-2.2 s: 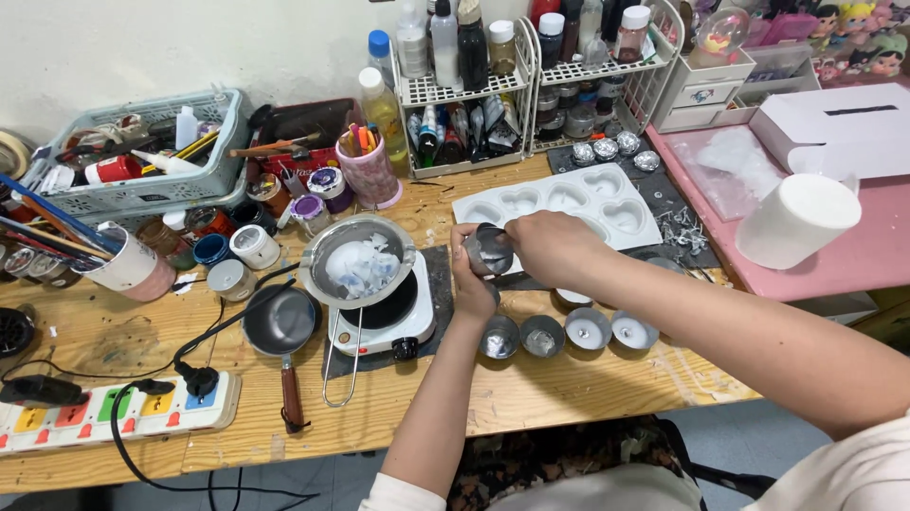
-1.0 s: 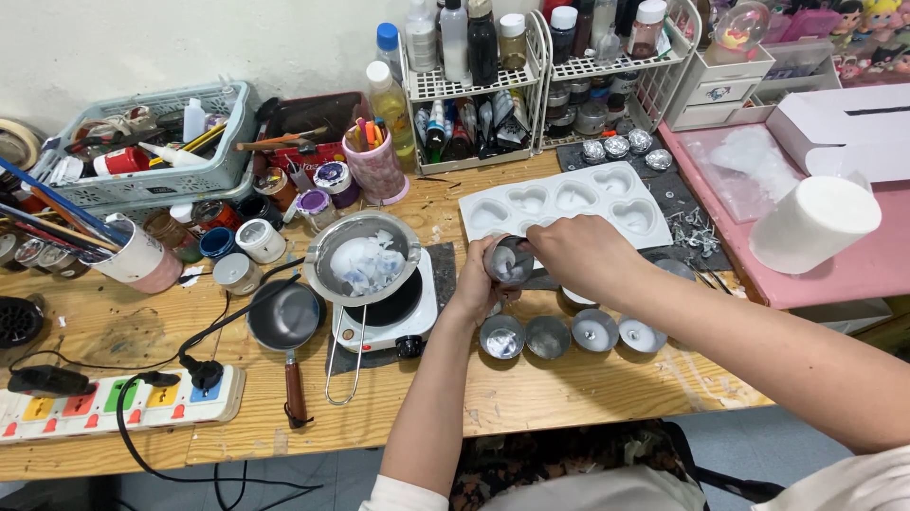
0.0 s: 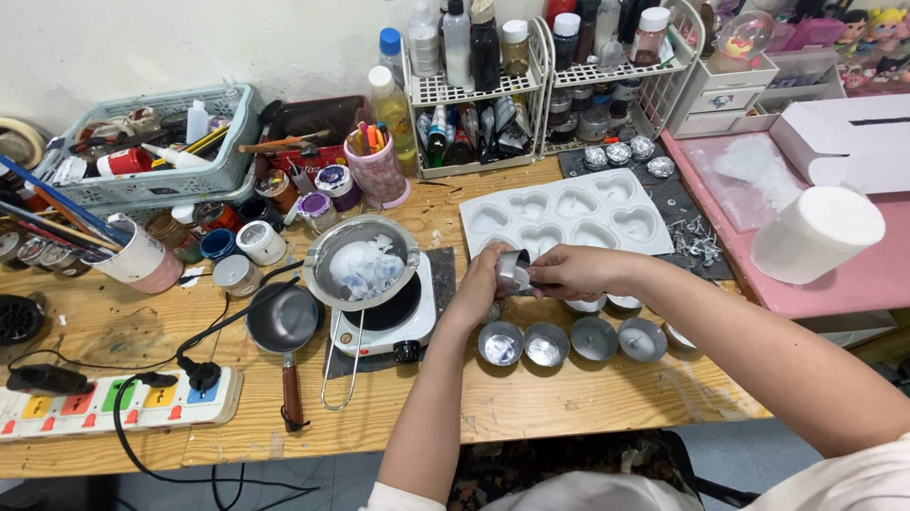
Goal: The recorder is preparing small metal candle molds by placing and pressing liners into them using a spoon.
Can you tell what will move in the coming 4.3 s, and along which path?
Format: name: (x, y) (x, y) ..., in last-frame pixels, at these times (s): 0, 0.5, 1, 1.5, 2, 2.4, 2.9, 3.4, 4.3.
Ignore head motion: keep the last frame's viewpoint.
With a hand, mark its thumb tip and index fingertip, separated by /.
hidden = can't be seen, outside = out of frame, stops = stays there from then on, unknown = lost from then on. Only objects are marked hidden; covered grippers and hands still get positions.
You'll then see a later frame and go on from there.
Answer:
small round metal candle mold: (512, 271) (510, 263) (502, 265) (498, 261) (499, 243) (510, 250) (515, 264) (513, 272) (506, 280)
metal spoon: (529, 268) (538, 248) (537, 254) (566, 183) (444, 175) (590, 207) (578, 243) (541, 261) (517, 281)
left hand: (489, 246)/(512, 255) (484, 240)/(516, 251) (475, 242)/(511, 249) (463, 246)/(499, 239) (463, 236)/(499, 230) (534, 270)/(504, 220) (533, 277)/(500, 245) (521, 293)/(513, 246) (488, 253)/(509, 264)
right hand: (529, 276)/(541, 300) (548, 267)/(543, 269) (520, 274)/(520, 272) (542, 205)/(540, 204) (445, 195)/(443, 187) (600, 214)/(603, 211) (571, 252)/(564, 246) (566, 270)/(556, 250) (535, 299)/(526, 285)

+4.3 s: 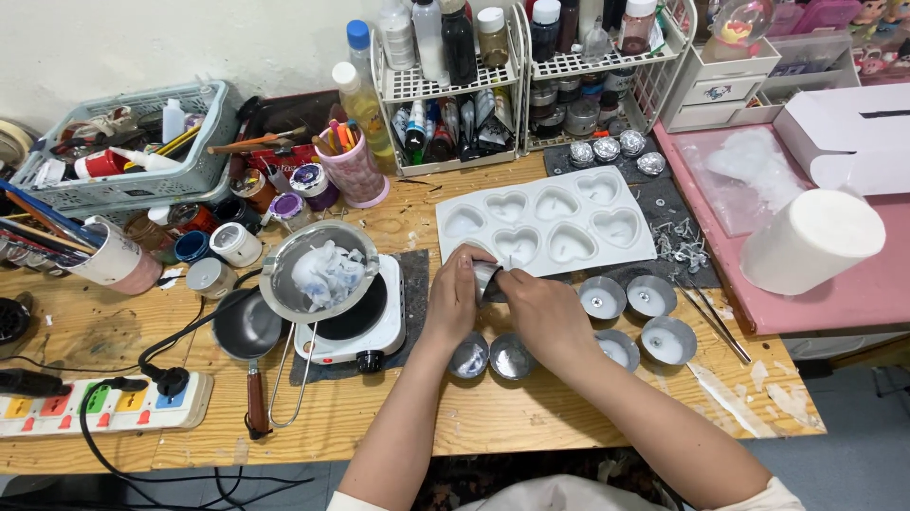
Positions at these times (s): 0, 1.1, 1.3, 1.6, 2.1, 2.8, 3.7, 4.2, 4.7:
small round metal candle mold: (486, 280) (460, 261) (473, 265) (467, 264) (455, 261) (501, 297) stops
metal spoon: (498, 281) (480, 251) (406, 221) (342, 220) (489, 211) (519, 287) (529, 303) (520, 336) (533, 322)
left hand: (463, 253)/(489, 263) (429, 242)/(461, 240) (455, 250)/(471, 252) (462, 254)/(453, 235) (440, 236)/(469, 229) (465, 246)/(468, 234) (488, 294)/(482, 286) (475, 335)/(474, 315) (475, 340)/(473, 326)
right hand: (516, 300)/(508, 285) (483, 255)/(497, 277) (404, 220)/(432, 231) (327, 260)/(365, 209) (469, 244)/(487, 216) (537, 289)/(522, 274) (533, 310)/(523, 293) (532, 336)/(521, 325) (542, 326)/(528, 311)

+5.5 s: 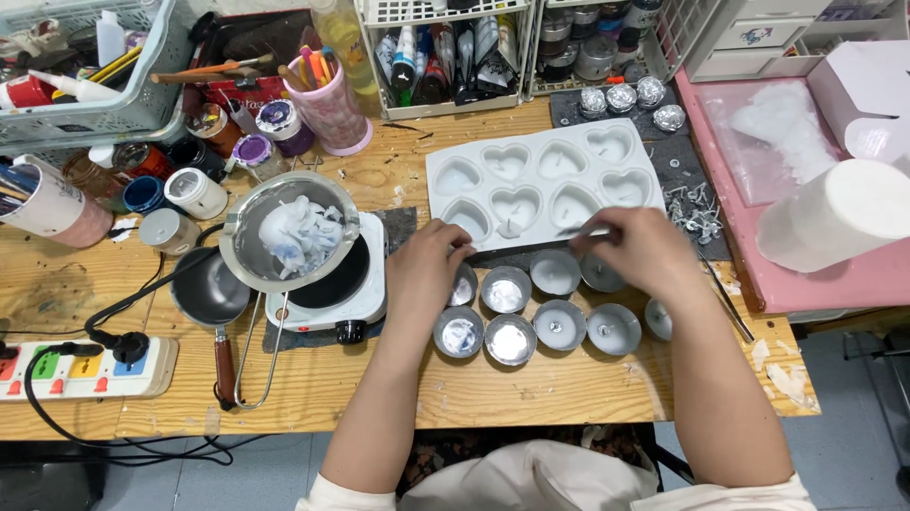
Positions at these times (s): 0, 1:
right hand: (585, 249)/(585, 239) (626, 230)/(634, 213)

